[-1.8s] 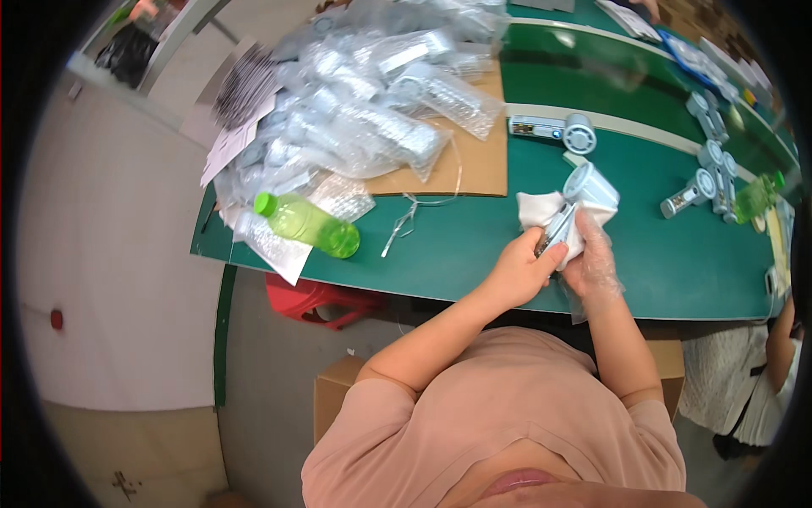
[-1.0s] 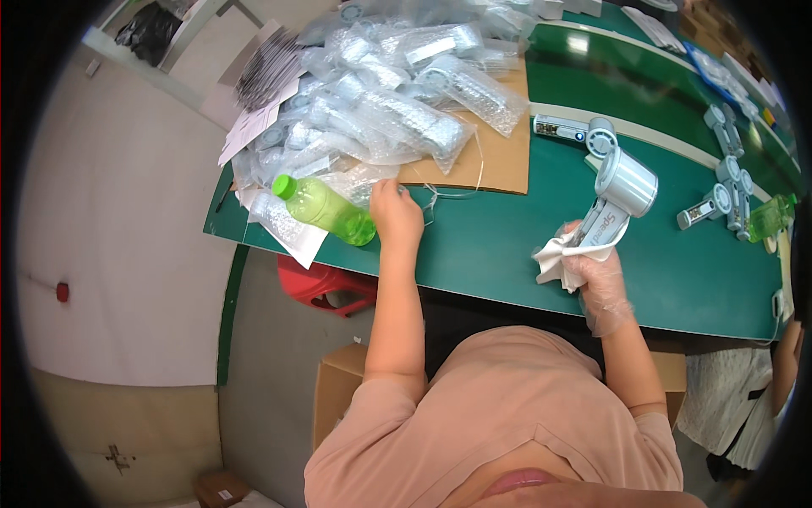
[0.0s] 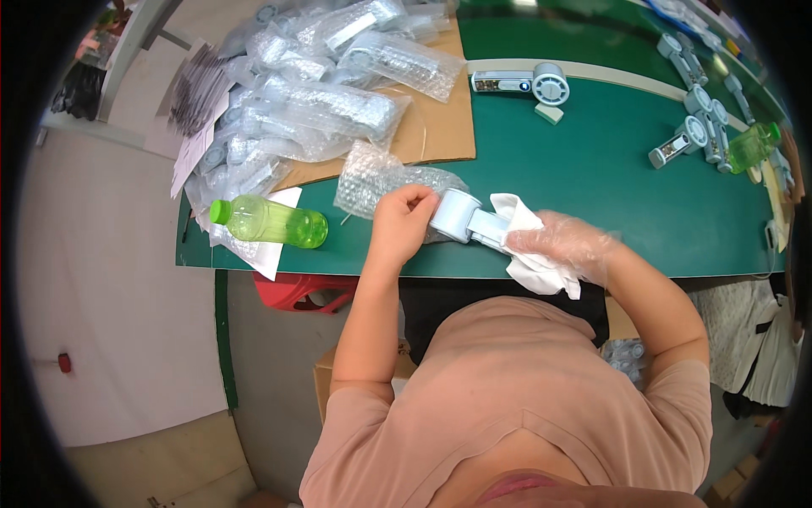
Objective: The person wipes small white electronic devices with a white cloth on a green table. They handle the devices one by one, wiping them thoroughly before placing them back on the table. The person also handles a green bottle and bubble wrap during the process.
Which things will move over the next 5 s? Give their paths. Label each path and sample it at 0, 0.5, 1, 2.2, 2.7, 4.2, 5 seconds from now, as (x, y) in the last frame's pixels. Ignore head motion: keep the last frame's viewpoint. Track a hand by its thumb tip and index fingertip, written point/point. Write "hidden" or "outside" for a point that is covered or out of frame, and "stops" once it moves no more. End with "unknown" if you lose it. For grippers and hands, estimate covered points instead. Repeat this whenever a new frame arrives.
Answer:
pale blue handheld fan: (480, 225) (462, 223) (455, 199) (497, 196) (376, 68) hidden hidden
pale blue handheld fan: (680, 144) (680, 144) (680, 144) (680, 144) (680, 144) (628, 204) (588, 131)
white wiping cloth: (533, 257) (511, 247) (502, 248) (551, 239) (628, 159) (660, 223) (555, 184)
bubble wrap pouch: (384, 182) (400, 177) (397, 125) (494, 240) (373, 58) hidden hidden
left hand: (431, 200)/(433, 194) (435, 205)/(431, 209) (427, 187)/(417, 172) (490, 169)/(488, 178) (331, 11)/(331, 19) (576, 214)/(583, 202) (545, 208)/(552, 186)
right hand: (505, 239)/(510, 241) (488, 219)/(487, 229) (503, 209)/(476, 220) (553, 237)/(555, 228) (618, 135)/(609, 119) (663, 156)/(641, 152) (555, 171)/(547, 139)

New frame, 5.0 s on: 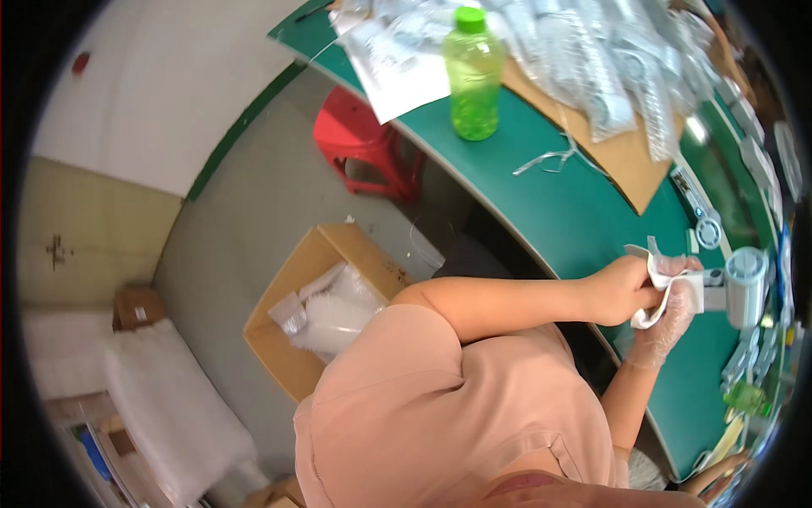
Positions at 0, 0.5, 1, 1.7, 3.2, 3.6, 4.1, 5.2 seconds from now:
pale blue handheld fan: (721, 290) (686, 247) (682, 241) (696, 244) (697, 248) (675, 240) (666, 232) (707, 272)
white wiping cloth: (667, 290) (640, 284) (640, 283) (650, 293) (652, 296) (626, 290) (608, 276) (624, 285)
open cardboard box: (324, 309) (324, 309) (334, 290) (372, 227) stops
bunch of bubble wrap pouches: (332, 309) (332, 309) (332, 309) (381, 238) (404, 240) (409, 222) outside (601, 100)
left hand: (660, 301)/(672, 292) (430, 260)/(422, 251) (393, 226)/(392, 222) (327, 256)/(316, 257) (463, 255)/(463, 256) (411, 247)/(412, 235) outside (585, 72)/(597, 63)
right hand: (681, 285)/(685, 259) (651, 256)/(658, 242) (647, 248)/(659, 235) (660, 259)/(671, 250) (661, 262)/(676, 251) (637, 259)/(655, 250) (619, 247)/(633, 237) (639, 256)/(650, 243)

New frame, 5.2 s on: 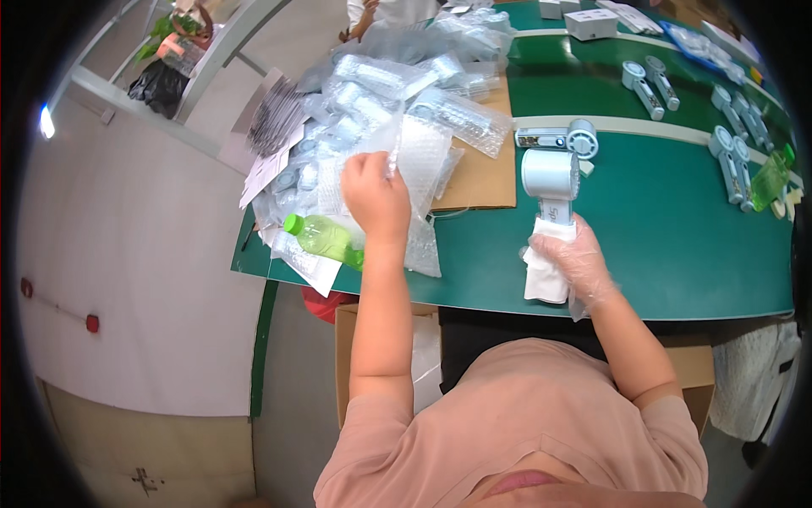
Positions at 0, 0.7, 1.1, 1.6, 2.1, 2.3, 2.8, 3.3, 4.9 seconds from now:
pale blue handheld fan: (553, 201) (670, 229) (660, 238) (602, 252) (598, 248) (606, 233) (608, 203) (592, 216) hidden
white wiping cloth: (547, 267) (647, 290) (647, 302) (622, 315) (604, 310) (604, 296) (600, 267) (625, 213) (414, 118)
bubble wrap pouch: hidden (571, 209) (562, 194) (553, 182) (555, 179) (571, 171) (575, 159) (549, 158) hidden
bunch of bubble wrap pouches: (400, 184) (414, 210) stops
left hand: (388, 169)/(386, 158) (526, 166)/(516, 153) (584, 237)/(580, 230) (574, 213)/(574, 215) (590, 235)/(589, 233) (593, 242)/(589, 233) (590, 218)/(590, 211) (563, 191)/(565, 195) (576, 183)/(576, 187)
right hand: (533, 238)/(542, 216) (648, 254)/(655, 243) (646, 268)/(652, 248) (612, 268)/(611, 271) (594, 262)/(594, 262) (612, 246)/(616, 237) (618, 221)/(613, 211) (606, 207)/(610, 200) (362, 108)/(373, 109)

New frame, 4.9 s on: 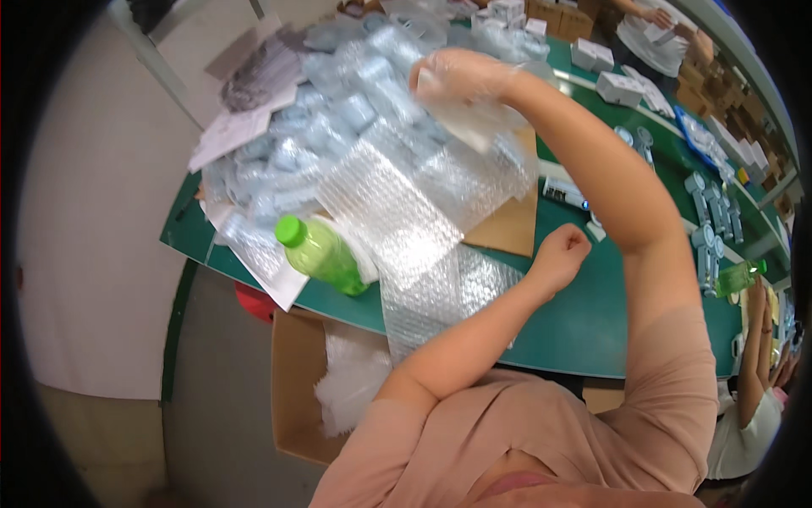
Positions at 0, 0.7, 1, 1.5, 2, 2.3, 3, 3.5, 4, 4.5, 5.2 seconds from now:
pale blue handheld fan: (624, 140) (624, 140) (624, 140) (624, 140) (624, 140) (624, 140) (592, 136) (598, 155) (664, 233) (653, 199) (613, 249)
pale blue handheld fan: (644, 145) (644, 145) (644, 145) (644, 145) (644, 145) (644, 145) (644, 145) (636, 147) (701, 264) stops
white wiping cloth: (467, 127) (523, 286) (579, 249) (558, 220) (531, 186) (623, 243) (610, 272) (590, 287) (608, 298) (601, 292) (635, 254)
bunch of bubble wrap pouches: (419, 235) (439, 244) (470, 247) (410, 185) (440, 209) stops
left hand: (586, 244)/(584, 247) (566, 371)/(576, 351) (463, 276)/(438, 228) (453, 274)/(435, 242) (477, 315)/(473, 302) (521, 309)/(520, 294) (618, 170)/(597, 145) (621, 157)/(602, 143) (651, 260)/(662, 233) (649, 217)/(648, 189) (598, 283)/(588, 246)
right hand: (412, 91)/(418, 96) (478, 273)/(474, 247) (534, 243)/(517, 211) (425, 144)/(423, 108) (543, 166)/(527, 143) (643, 224)/(636, 212) (631, 269)/(626, 265) (610, 278)/(602, 270) (638, 290)/(629, 270) (615, 291)/(615, 276) (656, 245)/(647, 239)

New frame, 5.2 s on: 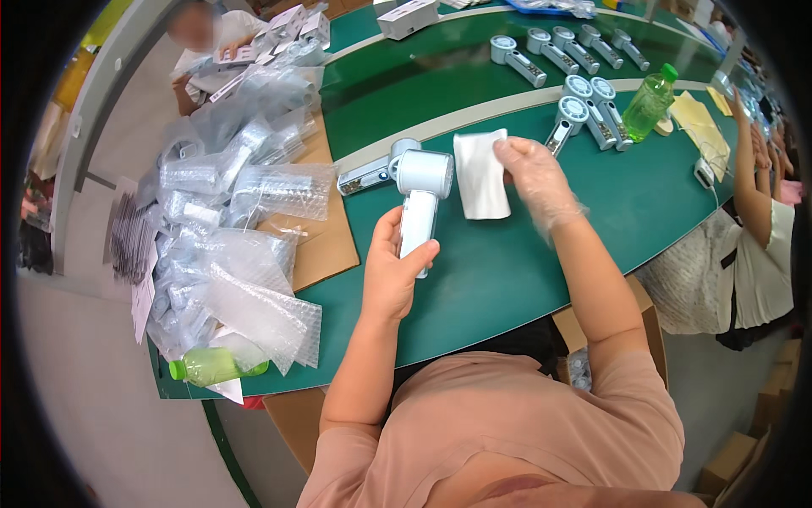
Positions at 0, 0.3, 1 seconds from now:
pale blue handheld fan: (421, 203) (433, 213) (469, 229)
white wiping cloth: (481, 174) (517, 166) (455, 196)
left hand: (437, 242)/(414, 209) (447, 250)/(423, 216) (461, 271)/(448, 223)
right hand: (495, 149)/(488, 148) (528, 128)/(526, 127) (483, 166)/(455, 176)

